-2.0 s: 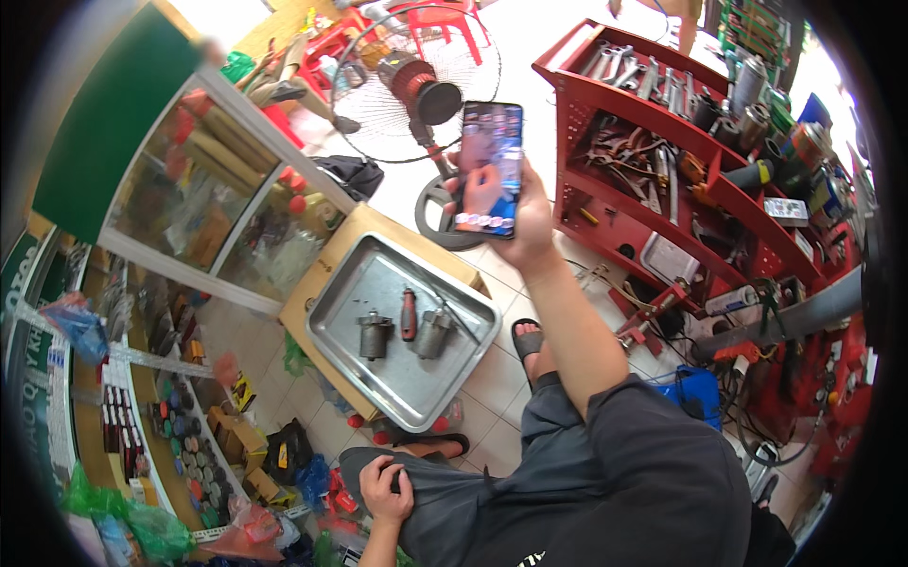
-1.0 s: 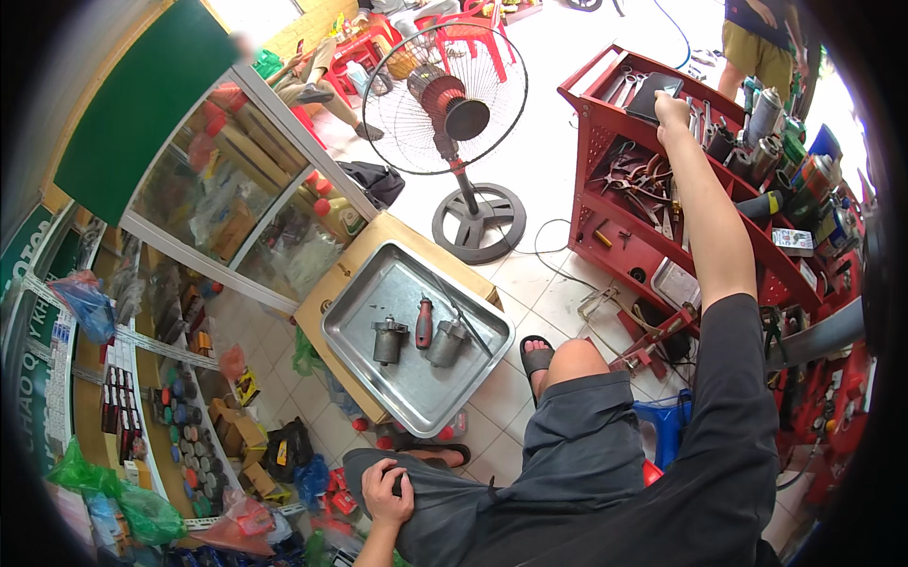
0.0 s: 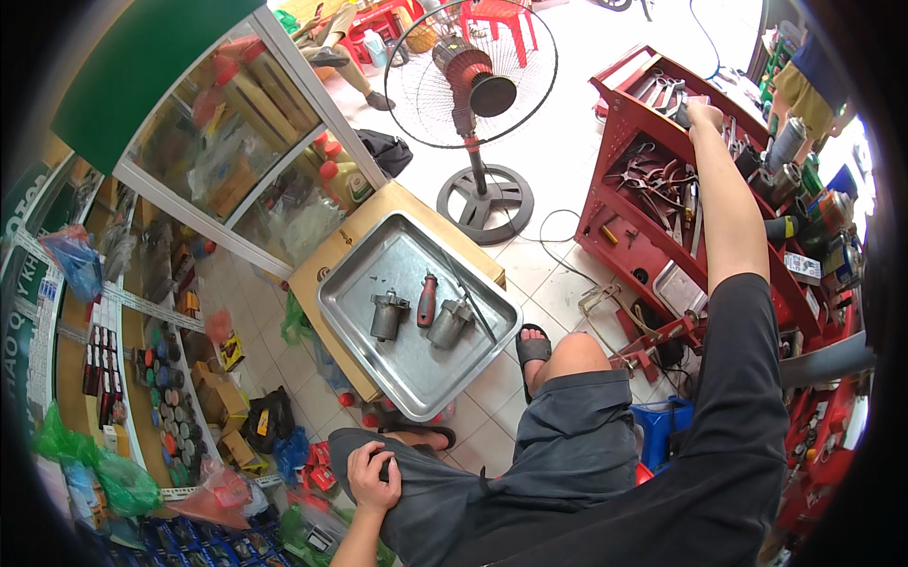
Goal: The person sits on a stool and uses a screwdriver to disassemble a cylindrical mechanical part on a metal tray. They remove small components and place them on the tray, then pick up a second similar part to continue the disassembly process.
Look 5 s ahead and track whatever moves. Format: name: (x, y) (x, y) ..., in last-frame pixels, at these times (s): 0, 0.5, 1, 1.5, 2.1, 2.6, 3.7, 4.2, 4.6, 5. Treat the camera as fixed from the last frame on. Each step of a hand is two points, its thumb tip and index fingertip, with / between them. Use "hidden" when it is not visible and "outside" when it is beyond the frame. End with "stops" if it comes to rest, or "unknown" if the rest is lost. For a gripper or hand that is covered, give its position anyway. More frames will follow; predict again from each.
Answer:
long black screwdriver shaft: (470, 299) (470, 299) (470, 299) (470, 299) (475, 293) (481, 293) (473, 232) (458, 235) (466, 220) (480, 236)
grey cylindrical starter motor: (386, 316) (386, 316) (386, 316) (386, 316) (386, 316) (393, 312) (393, 303) (400, 305) (398, 303) (402, 313)
left hand: (393, 464)/(390, 456) (395, 463)/(392, 455) (399, 460)/(394, 454) (399, 434)/(392, 425) (396, 316)/(371, 292) (405, 322)/(379, 301) (427, 320)/(421, 301) (425, 322)/(421, 303) (424, 321)/(421, 304) (413, 317)/(407, 299)
right hand: (694, 99)/(706, 112) (686, 93)/(702, 95) (534, 214)/(523, 191) (442, 281)/(444, 267) (464, 270)/(481, 267) (467, 279)/(483, 276) (492, 198)/(482, 201) (481, 199)/(471, 204) (480, 194)/(469, 203) (491, 196)/(483, 201)

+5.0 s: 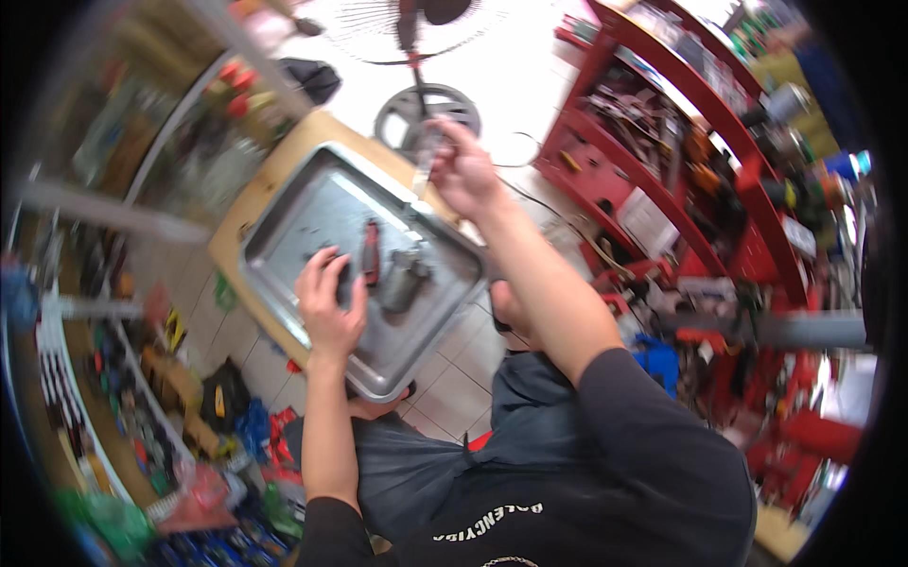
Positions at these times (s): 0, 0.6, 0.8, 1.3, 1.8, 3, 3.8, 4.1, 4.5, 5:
long black screwdriver shaft: (426, 173) (420, 171) (418, 173) (428, 199) (344, 239) (356, 240) (344, 244) (348, 286) (326, 261) (402, 199)
grey cylindrical starter motor: (338, 278) (327, 274) (328, 272) (330, 274) (329, 274) (329, 276) (337, 283) (351, 291) (317, 331) (264, 320)
left hand: (351, 282)/(340, 261) (338, 280)/(300, 269) (340, 277)/(299, 267) (345, 286)/(315, 283) (346, 297)/(331, 270) (340, 298)/(305, 264) (337, 288)/(351, 274) (339, 303)/(361, 283) (269, 312)/(314, 263) (235, 307)/(252, 287)
right hand: (438, 121)/(427, 127) (438, 128)/(424, 138) (434, 133)/(420, 143) (419, 142)/(412, 158) (354, 302)/(319, 236) (358, 299)/(328, 245) (355, 273)/(329, 246) (355, 284)/(344, 267) (315, 308)/(326, 295) (407, 215)/(416, 208)

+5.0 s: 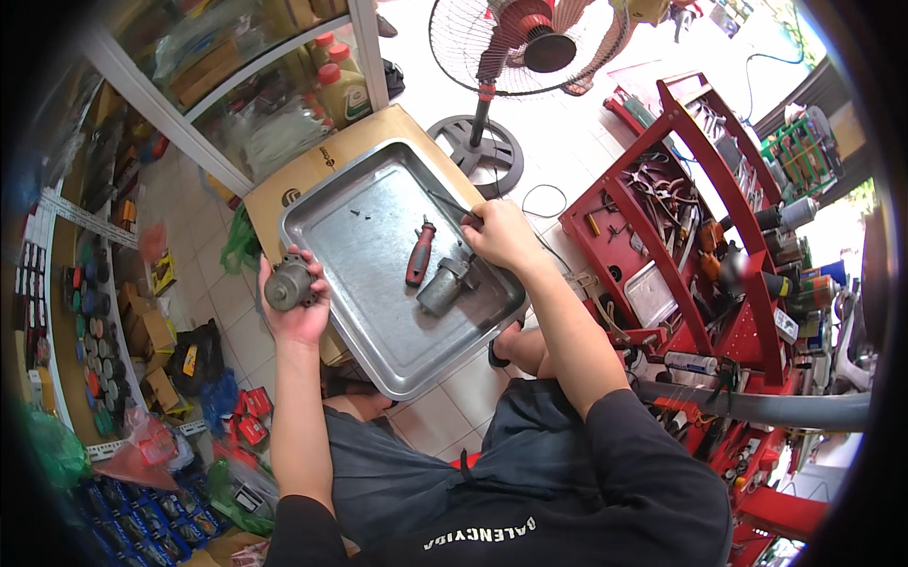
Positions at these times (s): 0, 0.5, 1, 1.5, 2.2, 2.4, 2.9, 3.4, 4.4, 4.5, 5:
long black screwdriver shaft: (465, 213) (379, 214) (416, 236) (406, 259) (407, 298) (394, 299) (413, 275) (405, 287) (400, 293) (399, 293) (403, 308)
grey cylindrical starter motor: (289, 283) (280, 278) (332, 276) (370, 291) (374, 299) (360, 300) (358, 299) (355, 302) (356, 304) (356, 304) (370, 306)
left hand: (266, 260)/(293, 246) (257, 259)/(279, 245) (303, 252)/(336, 239) (342, 255)/(381, 252) (348, 260)/(380, 265) (344, 258)/(382, 263) (342, 257)/(376, 267) (342, 256)/(373, 268) (343, 260)/(381, 274) (343, 261)/(381, 275) (357, 262)/(393, 272)
right hand: (466, 228)/(473, 225) (364, 221)/(373, 217) (390, 244)/(394, 238) (404, 276)/(398, 264) (417, 284)/(391, 276) (410, 285)/(390, 280) (405, 288)/(388, 283) (406, 293)/(389, 289) (406, 300)/(394, 291) (407, 299)/(394, 290) (423, 304)/(395, 284)

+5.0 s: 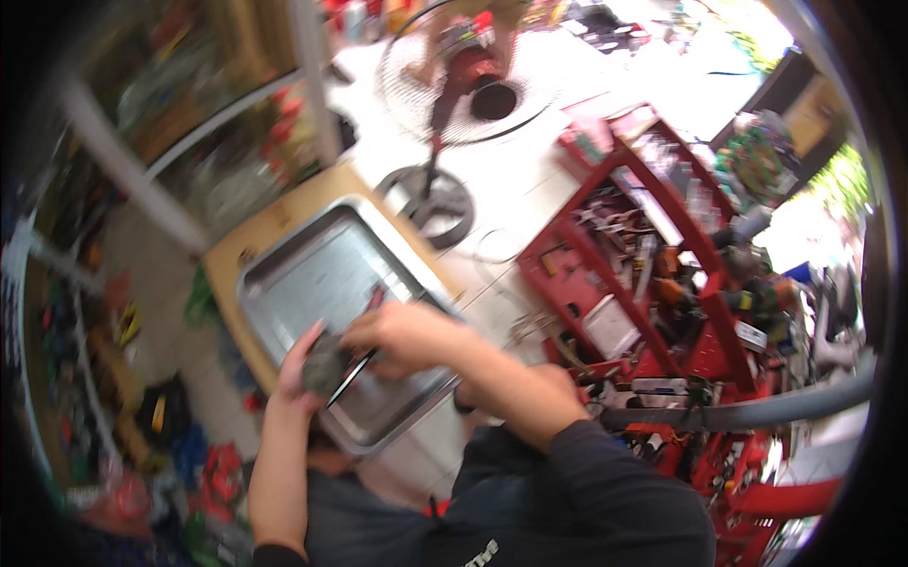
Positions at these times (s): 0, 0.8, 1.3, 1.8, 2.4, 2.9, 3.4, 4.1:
long black screwdriver shaft: (357, 369) (367, 368) (367, 366) (366, 368) (364, 366) (379, 259) (379, 275) (367, 333)
grey cylindrical starter motor: (326, 366) (334, 365) (335, 363) (334, 364) (334, 362) (324, 350) (317, 347) (327, 348)
left hand: (312, 323)/(347, 332) (318, 322)/(355, 333) (319, 322)/(356, 333) (319, 322)/(358, 334) (314, 323)/(355, 338) (302, 316)/(344, 322) (295, 316)/(334, 317) (295, 316)/(335, 320)
right hand: (377, 364)/(347, 346) (381, 358)/(361, 351) (383, 359)/(357, 349) (383, 359)/(358, 350) (383, 359)/(351, 347) (375, 279)/(357, 279) (366, 287)/(351, 283) (361, 336)/(336, 327)

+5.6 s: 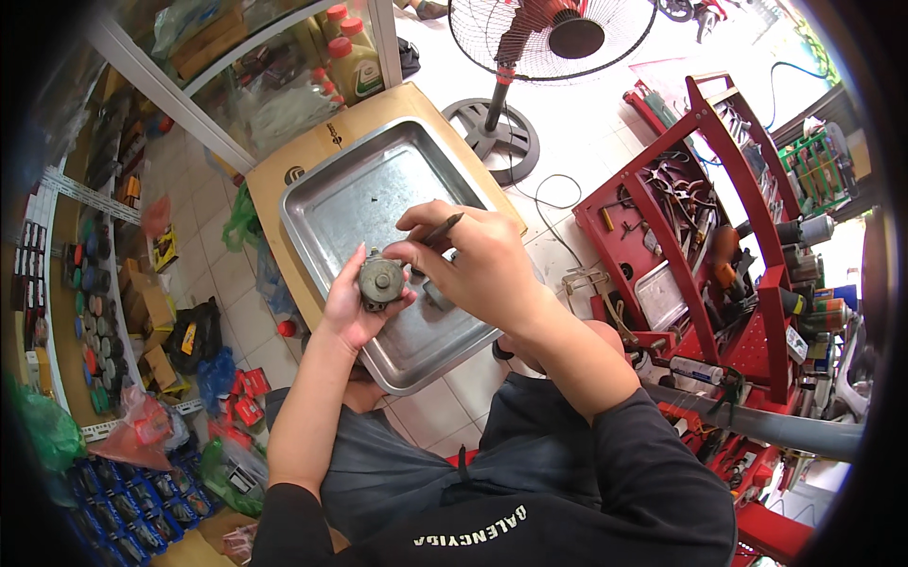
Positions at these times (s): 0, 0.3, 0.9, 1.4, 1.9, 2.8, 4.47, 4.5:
long black screwdriver shaft: (434, 235) (417, 259) (431, 244) (396, 249) (388, 255) hidden (408, 255) (406, 254)
right hand: (422, 250)/(403, 210) (412, 282)/(395, 238) (419, 264)/(392, 217) (401, 274)/(390, 230) (386, 282)/(380, 242) (391, 281)/(373, 229) (417, 276)/(399, 264) (417, 274)/(400, 263)

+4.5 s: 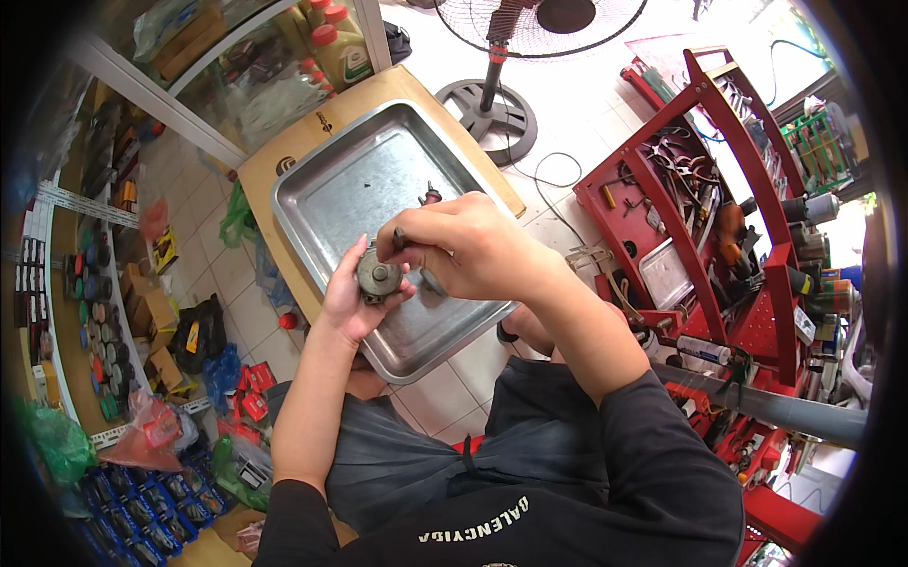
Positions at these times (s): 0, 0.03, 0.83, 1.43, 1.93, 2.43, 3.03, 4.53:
long black screwdriver shaft: (399, 240) (397, 239) (397, 256) (511, 137) (514, 188) (471, 192) (478, 187) (391, 229)
grey cylindrical starter motor: (379, 274) (379, 274) (373, 274) (334, 253) (289, 250) (301, 254) (315, 250) (334, 232)
left hand: (355, 235)/(397, 245) (356, 235)/(397, 245) (351, 237)/(393, 248) (320, 229)/(363, 225) (273, 227)/(310, 214) (286, 226)/(323, 215) (297, 233)/(339, 215) (289, 265)/(305, 199)
right hand: (410, 261)/(390, 249) (410, 258)/(391, 248) (411, 252)/(395, 256) (502, 128)/(483, 103) (479, 188)/(475, 180) (445, 200)/(432, 193) (449, 190)/(452, 193) (373, 257)/(374, 240)

